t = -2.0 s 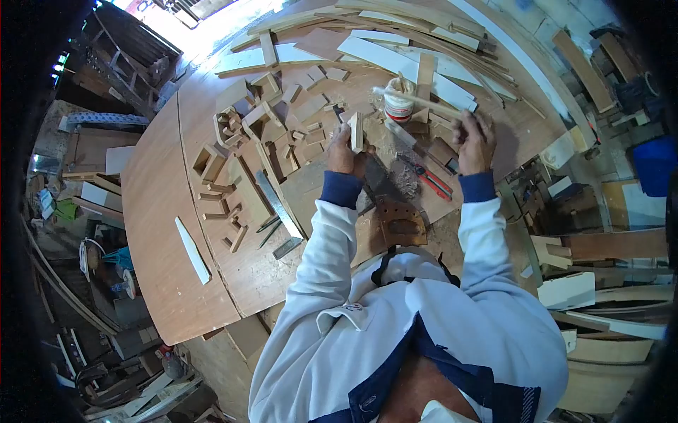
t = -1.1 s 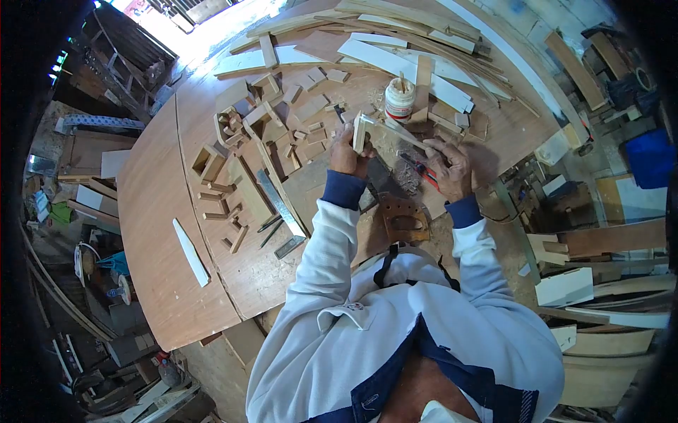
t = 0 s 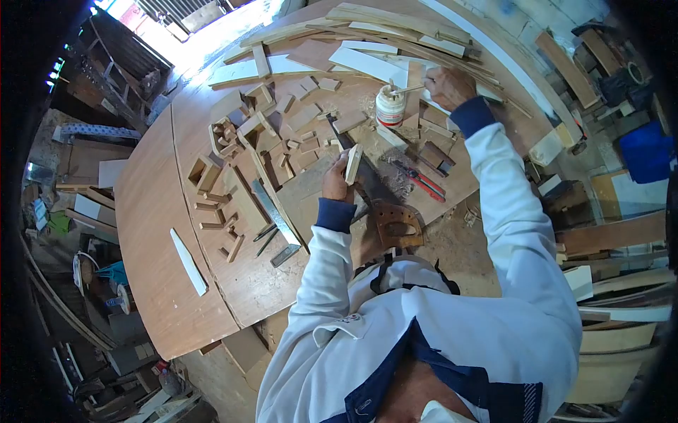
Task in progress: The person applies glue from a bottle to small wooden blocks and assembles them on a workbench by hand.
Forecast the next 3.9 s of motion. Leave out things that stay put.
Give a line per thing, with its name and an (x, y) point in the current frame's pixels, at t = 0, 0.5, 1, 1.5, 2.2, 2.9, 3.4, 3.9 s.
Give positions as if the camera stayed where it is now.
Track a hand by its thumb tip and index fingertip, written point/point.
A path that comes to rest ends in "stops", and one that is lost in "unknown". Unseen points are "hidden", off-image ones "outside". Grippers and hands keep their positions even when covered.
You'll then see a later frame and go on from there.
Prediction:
small wooden block: (353, 164) (329, 189) (328, 192) (329, 191) (336, 173) (365, 130) (349, 134) (351, 139)
thin wooden glue stick: (411, 89) (395, 84) (393, 89) (392, 92) (419, 79) (432, 133) (408, 143) (396, 157)
left hand: (343, 156)/(352, 150) (317, 181)/(328, 180) (316, 185)/(325, 184) (316, 184)/(325, 183) (321, 167)/(333, 166) (352, 123)/(363, 127) (338, 125)/(351, 128) (339, 129)/(351, 132)
right hand: (428, 81)/(431, 82) (402, 82)/(404, 72) (395, 85)/(398, 84) (391, 86)/(397, 82) (433, 63)/(441, 66) (475, 161)/(468, 163) (440, 182)/(427, 175) (430, 186)/(423, 182)

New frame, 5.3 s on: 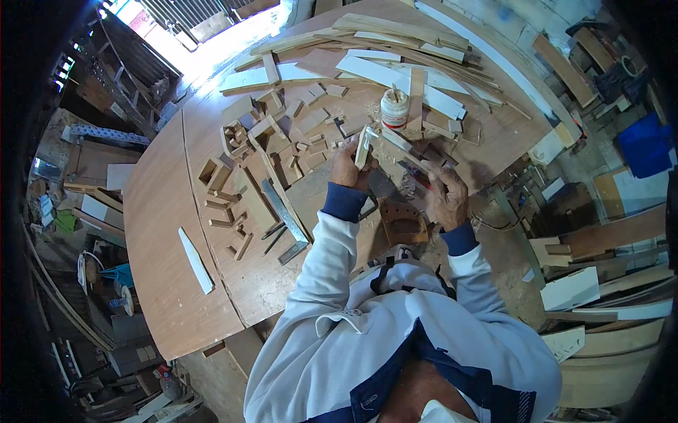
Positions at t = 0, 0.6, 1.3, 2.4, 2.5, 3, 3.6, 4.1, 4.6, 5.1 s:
thin wooden glue stick: (402, 152) (402, 149) (405, 149) (397, 159) (402, 152) (404, 147) (386, 166) (402, 135) (395, 152) (390, 151)
right hand: (433, 173)/(427, 161) (435, 168)/(430, 157) (430, 170)/(425, 161) (427, 179)/(422, 169) (430, 178)/(424, 169) (431, 169)/(423, 164) (423, 179)/(417, 170) (430, 157)/(427, 149) (425, 168)/(416, 165) (425, 170)/(419, 160)

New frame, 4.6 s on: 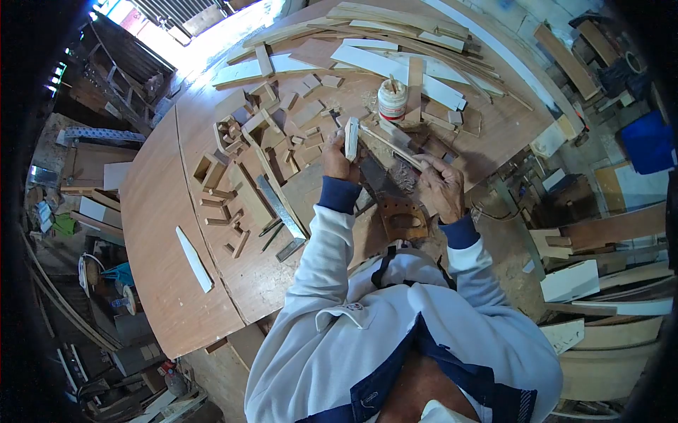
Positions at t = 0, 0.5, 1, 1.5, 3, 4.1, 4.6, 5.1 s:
thin wooden glue stick: (393, 147) (387, 147) (389, 126) (387, 147) (378, 150) (384, 157) (391, 152) (383, 146)
right hand: (424, 164)/(415, 160) (425, 166)/(418, 156) (425, 152)/(419, 139) (428, 167)/(420, 156) (404, 174)/(398, 163) (412, 177)/(407, 170) (416, 177)/(413, 166) (406, 169)/(404, 157)

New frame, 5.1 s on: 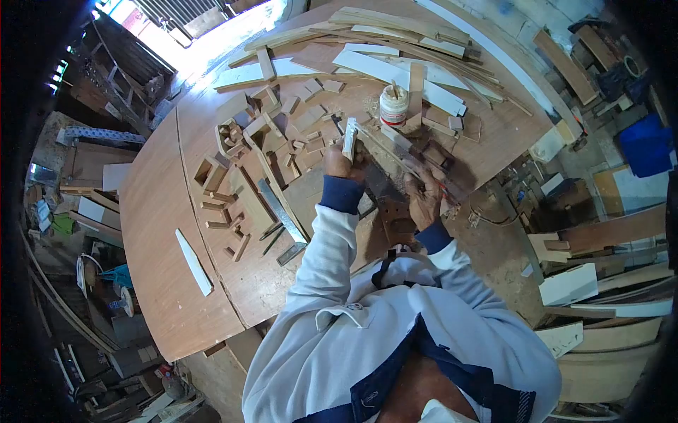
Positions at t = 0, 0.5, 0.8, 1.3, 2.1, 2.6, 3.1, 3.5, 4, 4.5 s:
small wooden block: (350, 139) (350, 136) (352, 134) (349, 135) (351, 139) (347, 138) (345, 135) (345, 135) (336, 135) (337, 136)
thin wooden glue stick: (386, 151) (387, 159) (385, 146) (384, 151) (389, 134) (383, 153) (375, 150) (381, 148) (380, 138) (376, 136)
left hand: (346, 139)/(355, 135) (340, 133)/(352, 133) (340, 131)/(351, 131) (338, 130)/(346, 131) (342, 133)/(352, 135) (341, 134)/(350, 135) (340, 135)/(349, 136) (339, 136)/(347, 133) stops
right hand: (408, 174)/(406, 163) (416, 177)/(410, 166) (421, 167)/(414, 157) (424, 164)/(415, 155) (424, 152)/(418, 141) (426, 165)/(417, 157) (409, 173)/(402, 162) (420, 167)/(413, 157) (418, 161)/(411, 151) (410, 155)/(403, 144)

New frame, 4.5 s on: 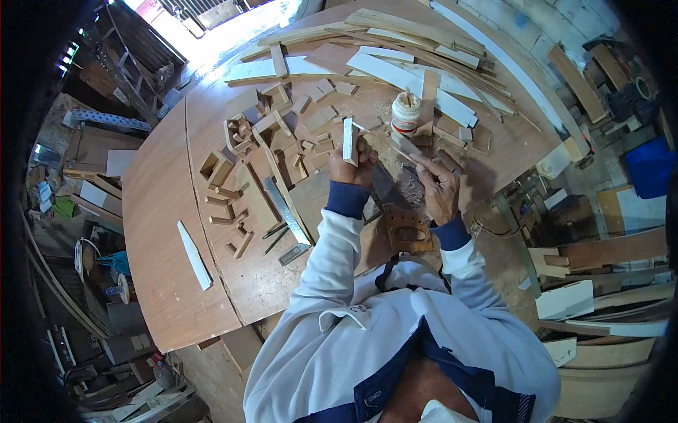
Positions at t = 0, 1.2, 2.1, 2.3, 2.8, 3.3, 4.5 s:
small wooden block: (350, 141) (350, 139) (342, 150) (336, 156) (325, 174) (325, 176) (355, 145)
thin wooden glue stick: (389, 144) (376, 157) (431, 108) (427, 99) (408, 96) (419, 94) (399, 165)
left hand: (348, 139)/(357, 134) (346, 137)/(353, 136) (337, 147)/(345, 146) (329, 153)/(338, 155) (317, 171)/(326, 173) (321, 174)/(327, 173) (345, 141)/(354, 142)
right hand: (421, 166)/(415, 154) (405, 179)/(401, 166) (460, 119)/(458, 116) (445, 97)/(449, 98) (413, 91)/(413, 84) (429, 78)/(434, 73) (435, 176)/(430, 168)

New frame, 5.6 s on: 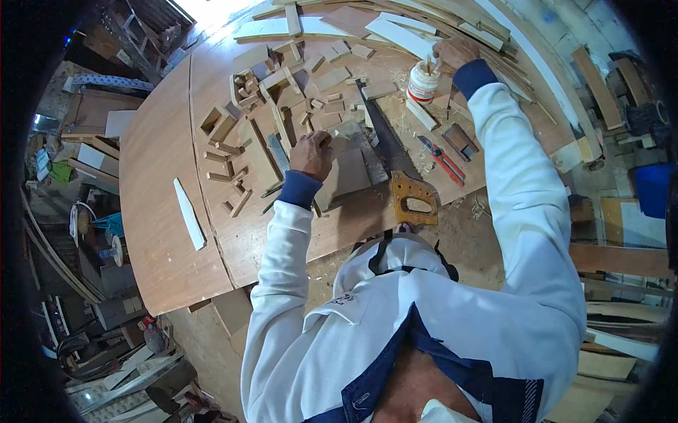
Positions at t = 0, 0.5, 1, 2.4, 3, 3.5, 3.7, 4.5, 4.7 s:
small wooden block: (334, 145) (338, 150) (345, 151) (341, 156) (341, 157) (336, 160) (336, 160) (351, 169) (353, 170)
left hand: (328, 146)/(328, 136) (330, 151)/(332, 144) (341, 154)/(341, 147) (334, 171)/(328, 143) (329, 175)/(310, 147) (329, 175)/(303, 152) (328, 175)/(306, 153) (345, 160)/(344, 146) (346, 156)/(347, 152)
right hand: (441, 58)/(440, 53) (448, 87)/(453, 70) (433, 123)/(443, 109) (412, 88)/(446, 66) (367, 150)/(364, 128) (350, 155)/(337, 149) (353, 156)/(336, 149) (362, 188)/(362, 177) (363, 189)/(363, 181)

